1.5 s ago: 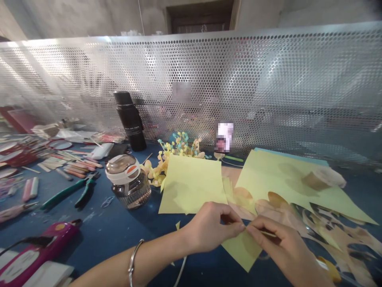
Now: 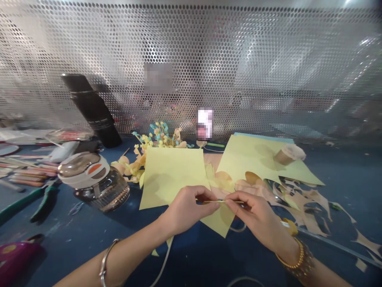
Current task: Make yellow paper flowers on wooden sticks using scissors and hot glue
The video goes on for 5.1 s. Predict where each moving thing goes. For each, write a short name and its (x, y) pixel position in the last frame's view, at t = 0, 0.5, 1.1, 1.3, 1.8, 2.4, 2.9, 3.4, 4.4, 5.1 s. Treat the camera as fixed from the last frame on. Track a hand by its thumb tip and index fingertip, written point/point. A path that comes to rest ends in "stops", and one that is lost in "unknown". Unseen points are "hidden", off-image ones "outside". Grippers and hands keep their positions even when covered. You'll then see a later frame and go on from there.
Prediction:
right hand: (225, 200)/(220, 203) (225, 203)/(221, 204) (225, 203)/(227, 217) (225, 203)/(225, 216) (224, 205)/(222, 208) (225, 204)/(222, 206) (224, 202)/(224, 212) (224, 204)/(221, 206) (224, 202)/(222, 209) (226, 203)/(224, 209)

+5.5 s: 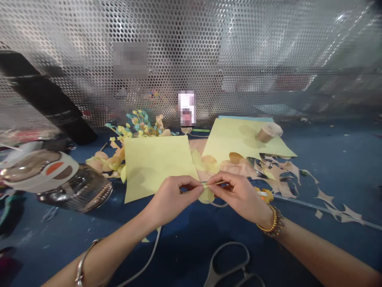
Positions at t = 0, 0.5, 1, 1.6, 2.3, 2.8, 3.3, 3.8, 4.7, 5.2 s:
yellow paper piece rolled into a thin stick: (205, 187) (205, 187) (205, 188) (204, 189) (205, 190) (204, 188) (204, 187) (204, 188) (206, 188) (201, 195)
right hand: (209, 186)/(206, 187) (210, 186)/(208, 188) (209, 184)/(209, 191) (207, 187)/(207, 194) (206, 187)/(207, 196) (208, 182)/(210, 195) (207, 186)/(208, 195) (206, 187)/(206, 192) (208, 188)/(207, 188) (210, 191)/(208, 194)

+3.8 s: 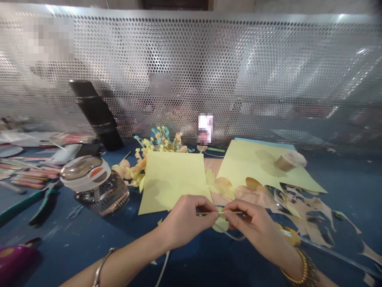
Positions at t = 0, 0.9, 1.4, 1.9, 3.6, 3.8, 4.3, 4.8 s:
yellow paper piece rolled into a thin stick: (221, 213) (223, 213) (219, 220) (217, 224) (206, 203) stops
yellow hot glue gun: (290, 236) (290, 236) (290, 236) (290, 236) (305, 242) (270, 214) (261, 219) (267, 219)
left hand: (218, 214)/(219, 219) (220, 212)/(221, 217) (223, 211)/(222, 226) (224, 219)/(222, 226) (210, 199)/(208, 205) stops
right hand: (224, 212)/(223, 218) (226, 213)/(224, 213) (228, 217)/(227, 220) (226, 218)/(223, 212) (302, 252)/(289, 259) (259, 234)/(255, 251) (248, 231)/(240, 236) (251, 226)/(252, 251)

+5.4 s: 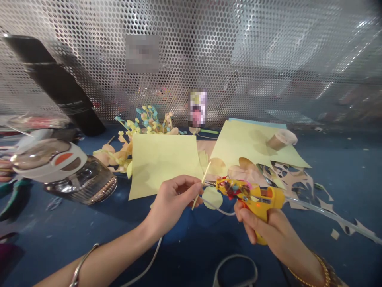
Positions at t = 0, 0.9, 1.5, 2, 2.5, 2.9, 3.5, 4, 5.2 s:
yellow paper piece rolled into a thin stick: (201, 185) (202, 185) (202, 187) (212, 186) (209, 189) (210, 190) (209, 190) (209, 188) (211, 187)
yellow hot glue gun: (258, 200) (258, 199) (293, 207) (296, 234) (260, 223) stops
left hand: (203, 182)/(202, 189) (203, 183)/(203, 190) (203, 184)/(203, 191) (215, 181)/(214, 189) (212, 183)/(214, 195) (212, 184)/(214, 195) (212, 184)/(213, 196) (212, 186)/(211, 196) (212, 191)/(210, 197)
right hand: (240, 208)/(251, 240) (239, 207)/(248, 231) (276, 211)/(291, 244) (285, 219)/(293, 223) (212, 181)/(206, 181) (213, 184)/(211, 187) (213, 184)/(212, 188) (214, 185)/(212, 191) (214, 187)/(214, 192)

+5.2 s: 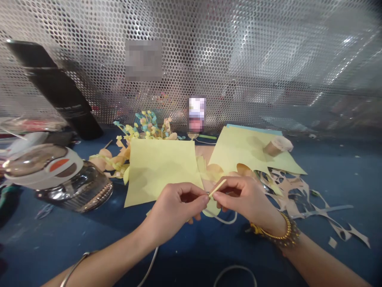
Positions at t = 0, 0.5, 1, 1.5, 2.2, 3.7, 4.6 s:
yellow paper piece rolled into a thin stick: (210, 195) (210, 195) (210, 194) (209, 195) (210, 195) (210, 191) (209, 183)
left hand: (211, 198)/(209, 205) (211, 199)/(211, 202) (206, 199)/(208, 204) (206, 201)/(207, 206) (206, 201)/(207, 206) (207, 196)/(209, 200) (199, 184)/(197, 190)
right hand: (212, 194)/(212, 200) (212, 193)/(211, 199) (212, 196)/(212, 201) (212, 197)/(211, 200) (211, 198)/(210, 200) (220, 184)/(218, 189) (225, 182)/(224, 183)

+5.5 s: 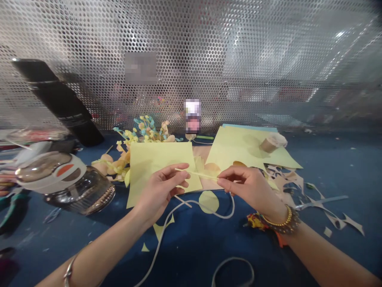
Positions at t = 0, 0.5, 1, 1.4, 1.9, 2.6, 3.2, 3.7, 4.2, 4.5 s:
yellow paper piece rolled into a thin stick: (197, 174) (188, 179) (187, 201) stops
large yellow paper sheet: (162, 167) (162, 167) (165, 172) (171, 180) (169, 185) (164, 182) stops
yellow paper flower sprig with round peach base: hidden hidden hidden hidden (144, 145) (165, 138) (208, 142) (211, 139) (207, 131) (205, 132)
yellow paper flower sprig with round peach base: hidden hidden hidden hidden hidden (145, 148) (165, 132) (198, 143) (195, 135) (192, 137)
left hand: (188, 172)/(188, 166) (195, 179)/(193, 191) (163, 150)/(162, 133) (162, 183)/(173, 179) (183, 200)/(177, 190) (151, 140)/(149, 137) (164, 111)/(162, 108) (212, 119)/(212, 123) (207, 109)/(204, 114) (205, 109)/(204, 109)
right hand: (217, 180)/(218, 182) (215, 183)/(210, 186) (192, 148)/(187, 146) (177, 143)/(172, 144) (143, 147)/(147, 145) (166, 129)/(165, 128) (213, 126)/(214, 131) (208, 123)/(206, 102) (209, 140)/(204, 131) (200, 146)/(200, 143)

